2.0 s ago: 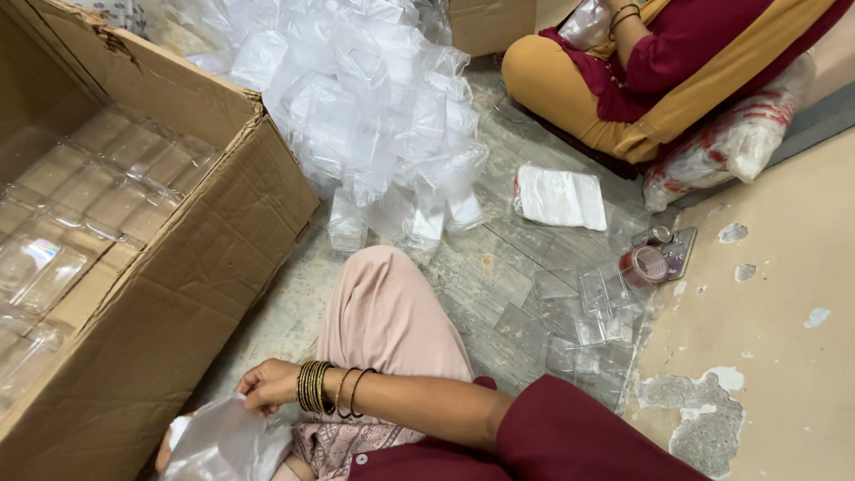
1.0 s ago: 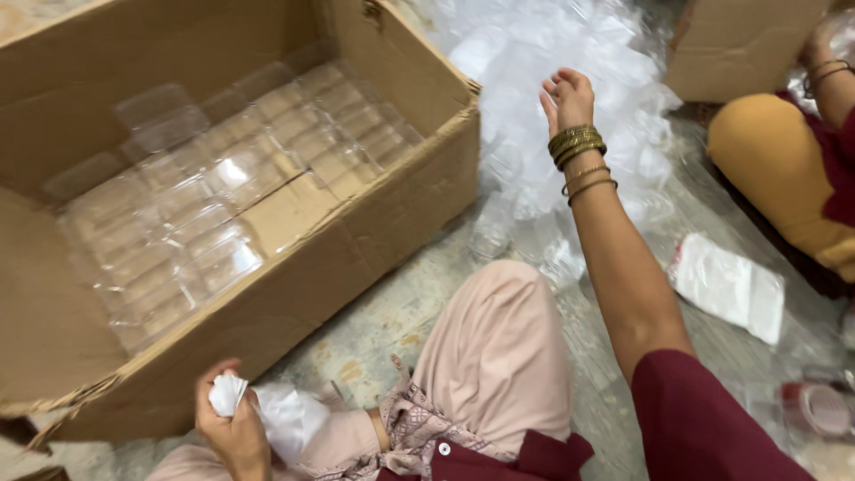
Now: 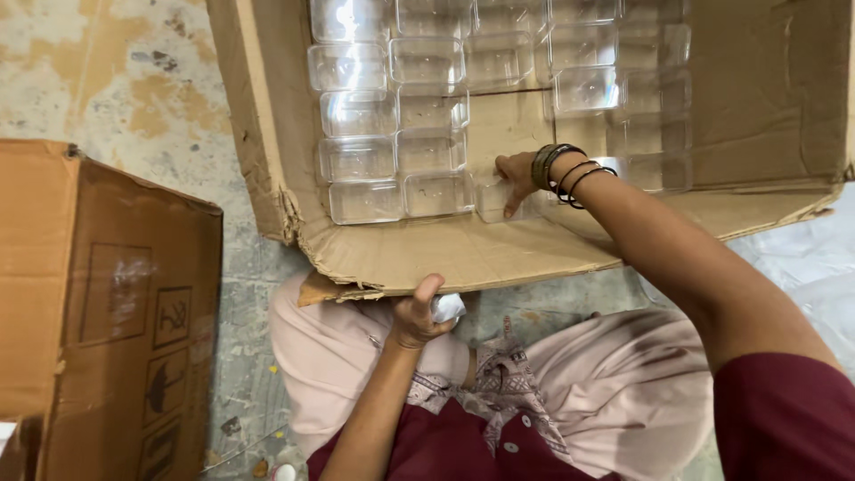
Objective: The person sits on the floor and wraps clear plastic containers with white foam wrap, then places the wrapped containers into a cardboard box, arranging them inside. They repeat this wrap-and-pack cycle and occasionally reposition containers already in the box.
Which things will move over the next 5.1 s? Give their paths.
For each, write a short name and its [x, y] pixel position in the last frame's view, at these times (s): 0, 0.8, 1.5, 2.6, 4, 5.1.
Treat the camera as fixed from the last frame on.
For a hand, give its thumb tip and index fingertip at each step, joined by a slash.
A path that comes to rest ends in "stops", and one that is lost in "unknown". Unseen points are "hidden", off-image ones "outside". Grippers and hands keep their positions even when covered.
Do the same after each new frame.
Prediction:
large open cardboard box: [521, 140] [524, 138] [524, 133] [484, 159] stops
bunch of white plastic wrap bags: [448, 309] [438, 310] [437, 305] [433, 271] [434, 261] [436, 279]
clear plastic container: [501, 198] [433, 204] [448, 181] [477, 306] [497, 323] [497, 323]
clear plastic container: [591, 178] [591, 178] [591, 178] [591, 178] [512, 319] [506, 315]
left hand: [455, 299]/[437, 281] [457, 299]/[428, 275] [450, 293]/[424, 266] [434, 256]/[420, 233] [438, 250]/[419, 225] [451, 272]/[422, 245]
right hand: [507, 222]/[500, 176] [468, 222]/[446, 178] [475, 201]/[455, 155] [512, 323]/[500, 271] [556, 339]/[518, 282] [643, 204]/[621, 156]

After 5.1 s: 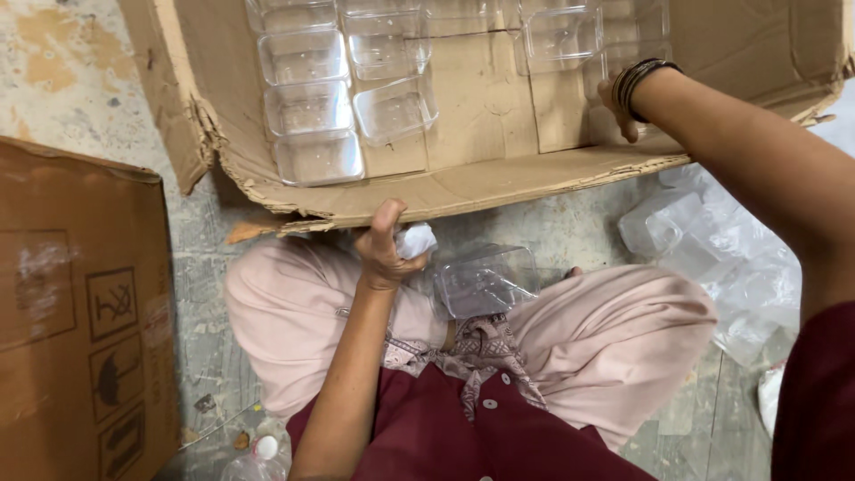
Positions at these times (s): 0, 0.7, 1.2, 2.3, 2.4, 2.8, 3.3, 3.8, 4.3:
large open cardboard box: [468, 100] [490, 87] [497, 88] [646, 278] stops
bunch of white plastic wrap bags: [415, 242] [414, 231] [412, 231] [420, 329] [430, 326] [433, 301] [506, 348] [498, 324] [484, 339]
clear plastic container: [628, 118] [629, 111] [624, 116] [546, 258] [554, 251] [576, 230] stops
left hand: [430, 233]/[397, 206] [425, 227]/[397, 192] [430, 226]/[394, 192] [446, 295]/[445, 290] [456, 294]/[454, 291] [460, 252]/[455, 227] [505, 289]/[510, 276] [486, 266]/[476, 278] [507, 286]/[482, 296]
right hand: [632, 150]/[610, 97] [634, 139]/[601, 101] [628, 140]/[591, 100] [534, 297]/[577, 220] [540, 289]/[587, 213] [556, 265]/[611, 187] [492, 379]/[547, 295] [555, 291]/[542, 293] [529, 300]/[520, 292]

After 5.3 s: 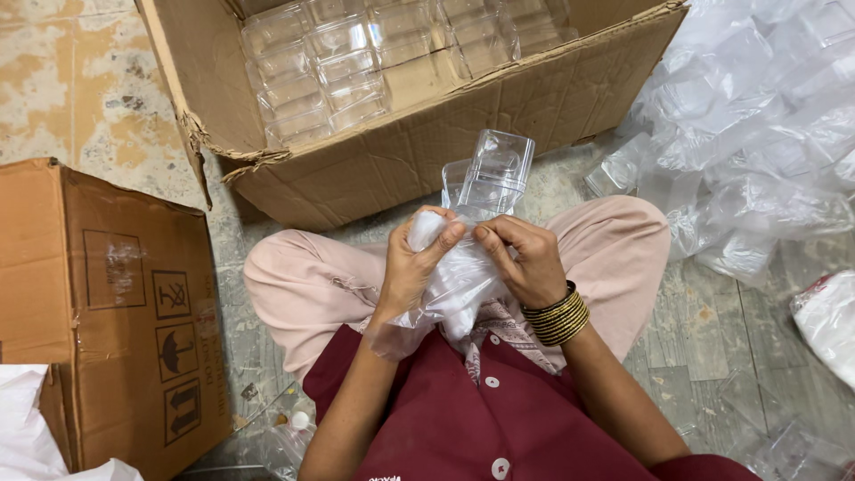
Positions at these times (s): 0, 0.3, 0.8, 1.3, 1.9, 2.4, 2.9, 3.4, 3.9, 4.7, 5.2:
bunch of white plastic wrap bags: [454, 274] [443, 312] [470, 239] [437, 221] [433, 220] [433, 233] [446, 253] [433, 252] [431, 254] [444, 262] [451, 264]
clear plastic container: [461, 186] [461, 186] [461, 186] [461, 186] [461, 186] [461, 186] [461, 186] [477, 192] [468, 193] stops
clear plastic container: [500, 168] [500, 168] [496, 166] [476, 185] [461, 198] [445, 261] hidden hidden hidden hidden hidden
thin translucent plastic bag: hidden [481, 272] [485, 194] [458, 194] [452, 204] [446, 253] hidden hidden hidden hidden hidden
left hand: [461, 228]/[455, 225] [460, 260]/[463, 257] [453, 191]/[443, 164] [432, 168]/[431, 168] [429, 180]/[432, 176] [453, 205]/[450, 200] [433, 218]/[437, 217] [428, 211]/[427, 215] [435, 212]/[429, 216] [446, 223]/[441, 214] [448, 226]/[444, 219]
right hand: [479, 232]/[478, 231] [526, 210]/[512, 216] [538, 167]/[525, 124] [502, 170]/[490, 150] [494, 186]/[489, 174] [522, 217]/[518, 223] [746, 24]/[756, 9] [486, 212]/[498, 148] [451, 229]/[464, 180] [462, 227]/[464, 221] [472, 222]/[474, 224]

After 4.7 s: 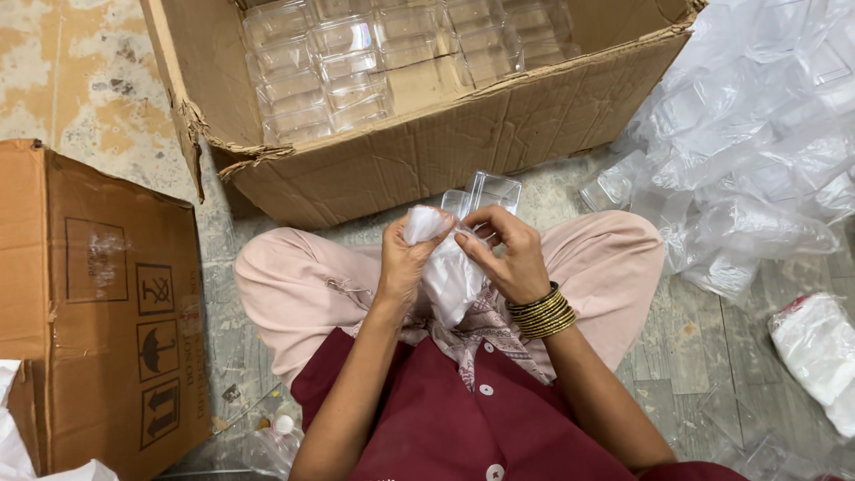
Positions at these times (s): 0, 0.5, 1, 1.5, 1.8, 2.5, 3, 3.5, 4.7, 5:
bunch of white plastic wrap bags: [448, 267] [453, 269] [456, 282] [450, 301] [451, 232] [433, 226] [444, 257] [403, 270] [437, 269] [433, 268]
clear plastic container: [493, 196] [493, 196] [493, 196] [493, 196] [496, 196] [472, 212] [479, 286] hidden hidden hidden
thin translucent plastic bag: hidden hidden [478, 260] [495, 260] [473, 211] [451, 210] [452, 273] hidden hidden hidden
left hand: [450, 228]/[446, 219] [452, 231]/[448, 224] [462, 252]/[462, 242] [455, 266]/[467, 253] [451, 211]/[448, 195] [444, 186]/[440, 189] [458, 229]/[467, 223] [392, 233]/[403, 235] [437, 227]/[432, 229] [439, 231]/[435, 232]
right hand: [468, 233]/[470, 228] [477, 228]/[478, 231] [507, 227]/[495, 238] [532, 233]/[528, 216] [519, 202]/[509, 170] [486, 212]/[481, 197] [511, 229]/[510, 236] [781, 69]/[795, 46] [447, 248]/[456, 230] [456, 246]/[462, 233]

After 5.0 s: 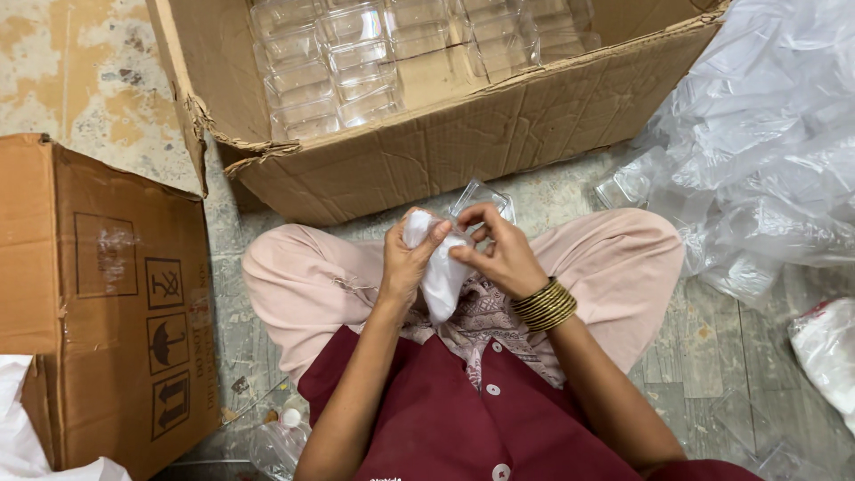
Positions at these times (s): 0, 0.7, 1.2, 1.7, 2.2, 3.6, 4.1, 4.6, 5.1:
bunch of white plastic wrap bags: [440, 265] [447, 268] [451, 292] [449, 284] [438, 259] [417, 269] [427, 255] [432, 257] [434, 259]
clear plastic container: [484, 206] [484, 206] [484, 206] [484, 206] [484, 211] [751, 58] hidden hidden hidden
thin translucent plastic bag: hidden hidden [473, 266] [459, 255] [470, 235] [754, 57] hidden hidden hidden
left hand: [446, 227]/[442, 228] [448, 230]/[448, 226] [450, 248]/[450, 239] [437, 237]/[439, 240] [443, 227]/[444, 214] [410, 217]/[415, 233] [421, 220]/[417, 220] [421, 219]/[417, 221] [432, 223]/[425, 220]
right hand: [464, 243]/[470, 229] [472, 232]/[468, 232] [490, 228]/[481, 237] [481, 237]/[476, 239] [509, 232]/[508, 198] outside [477, 232]/[476, 188] [472, 245]/[468, 217] [440, 238]/[445, 222]

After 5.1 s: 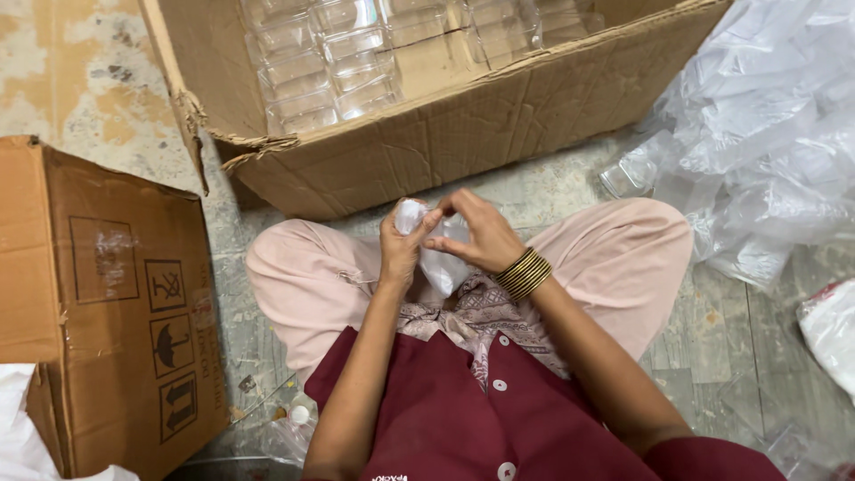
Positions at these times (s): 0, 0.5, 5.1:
left hand: [435, 214]/[428, 212] [440, 217]/[438, 216] [102, 296]/[88, 271]
right hand: [444, 229]/[449, 213] [493, 195]/[482, 209] unknown

